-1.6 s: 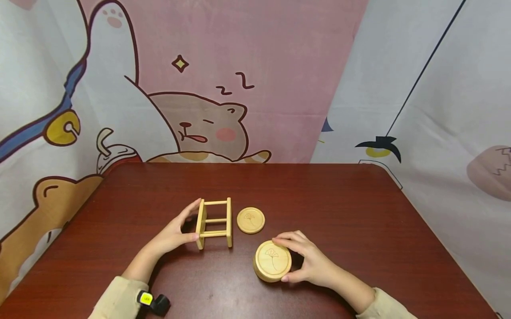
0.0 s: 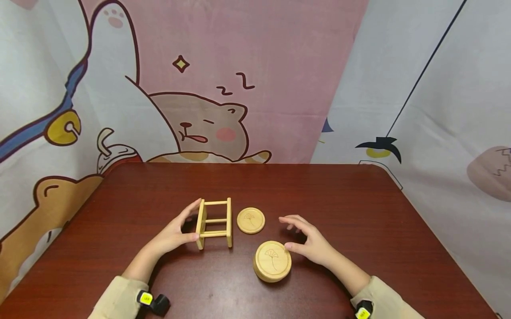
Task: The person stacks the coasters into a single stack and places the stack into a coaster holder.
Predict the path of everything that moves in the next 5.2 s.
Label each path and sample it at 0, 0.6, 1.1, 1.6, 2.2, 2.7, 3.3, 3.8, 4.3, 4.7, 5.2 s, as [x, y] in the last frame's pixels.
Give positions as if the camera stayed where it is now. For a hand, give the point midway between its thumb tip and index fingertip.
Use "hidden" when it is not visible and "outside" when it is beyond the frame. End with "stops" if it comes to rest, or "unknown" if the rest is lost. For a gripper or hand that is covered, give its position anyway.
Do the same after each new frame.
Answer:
round wooden coaster: [251, 221] [251, 221] [251, 221] [251, 221] [251, 221] [251, 221] [251, 221] [256, 220] [258, 217] [260, 216] [268, 213]
right hand: [288, 233] [277, 222] [270, 221] [265, 218] [262, 220] [260, 221] [260, 221] [263, 220] [265, 219] [267, 217] [275, 215]

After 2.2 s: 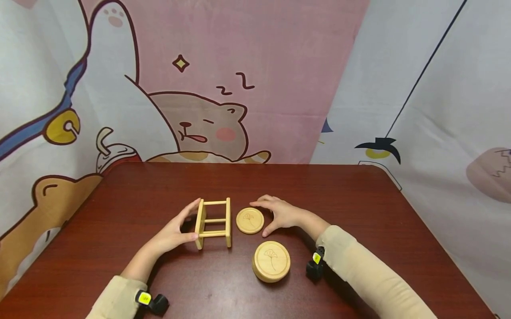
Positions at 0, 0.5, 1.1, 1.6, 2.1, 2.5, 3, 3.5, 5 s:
round wooden coaster: [250, 221] [250, 221] [251, 221] [255, 220] [257, 218] [259, 216] [267, 214] [272, 213] [281, 223]
right hand: [261, 220] [259, 221] [259, 221] [262, 220] [264, 219] [266, 217] [274, 215] [279, 215] [289, 226]

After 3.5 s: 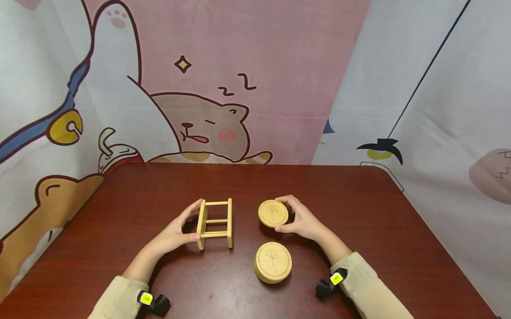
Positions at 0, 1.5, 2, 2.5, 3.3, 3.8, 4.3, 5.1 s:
round wooden coaster: [273, 214] [282, 224] [283, 231] [283, 241] [279, 253] [276, 258] stops
right hand: [281, 215] [291, 227] [291, 235] [292, 244] [287, 258] [284, 262] stops

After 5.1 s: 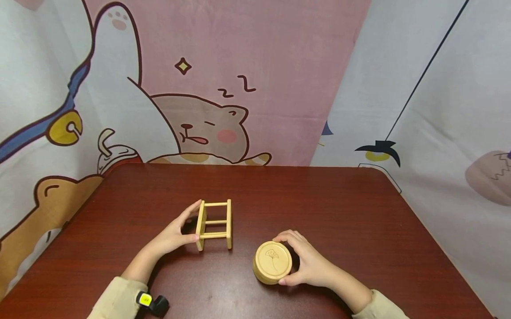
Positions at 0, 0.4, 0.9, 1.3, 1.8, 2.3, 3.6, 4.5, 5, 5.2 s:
left hand: [206, 219] [205, 219] [205, 215] [215, 215] [241, 230] [264, 252] [278, 259] stops
right hand: [281, 263] [280, 262] [284, 256] [289, 252] [289, 258] [288, 269] [282, 270] stops

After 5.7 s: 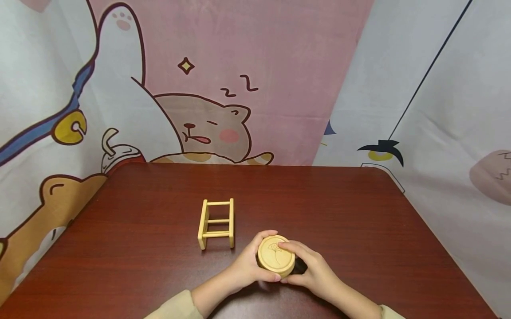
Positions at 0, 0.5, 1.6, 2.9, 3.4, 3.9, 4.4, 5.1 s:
round wooden coaster: [276, 253] [275, 248] [272, 229] [272, 227] [273, 229] [273, 228] [273, 228] [271, 232]
stack of wooden coasters: [276, 256] [276, 254] [277, 237] [279, 233] [281, 234] stops
right hand: [286, 264] [289, 258] [293, 238] [288, 237] [288, 238] [289, 237] [290, 238] [291, 242]

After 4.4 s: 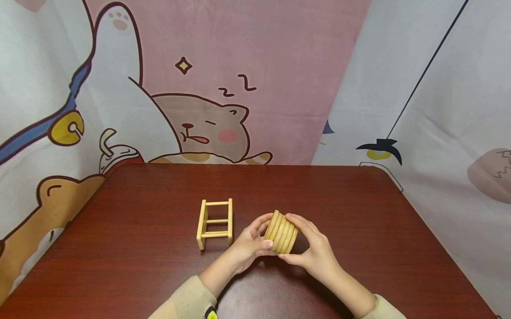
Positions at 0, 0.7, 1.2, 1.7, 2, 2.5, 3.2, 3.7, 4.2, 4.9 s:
round wooden coaster: [271, 228] [270, 232] [268, 235] [269, 236] [270, 236] [270, 235] [264, 233] [249, 228] [235, 220] [218, 210]
stack of wooden coasters: [280, 233] [281, 236] [280, 238] [280, 238] [281, 237] [282, 237] [275, 235] [261, 228] [248, 221] [229, 211]
left hand: [280, 229] [283, 230] [282, 235] [283, 234] [282, 234] [283, 237] [277, 235] [263, 228] [249, 221] [231, 211]
right hand: [288, 237] [290, 242] [289, 242] [290, 242] [290, 241] [291, 243] [283, 239] [270, 232] [255, 226] [238, 215]

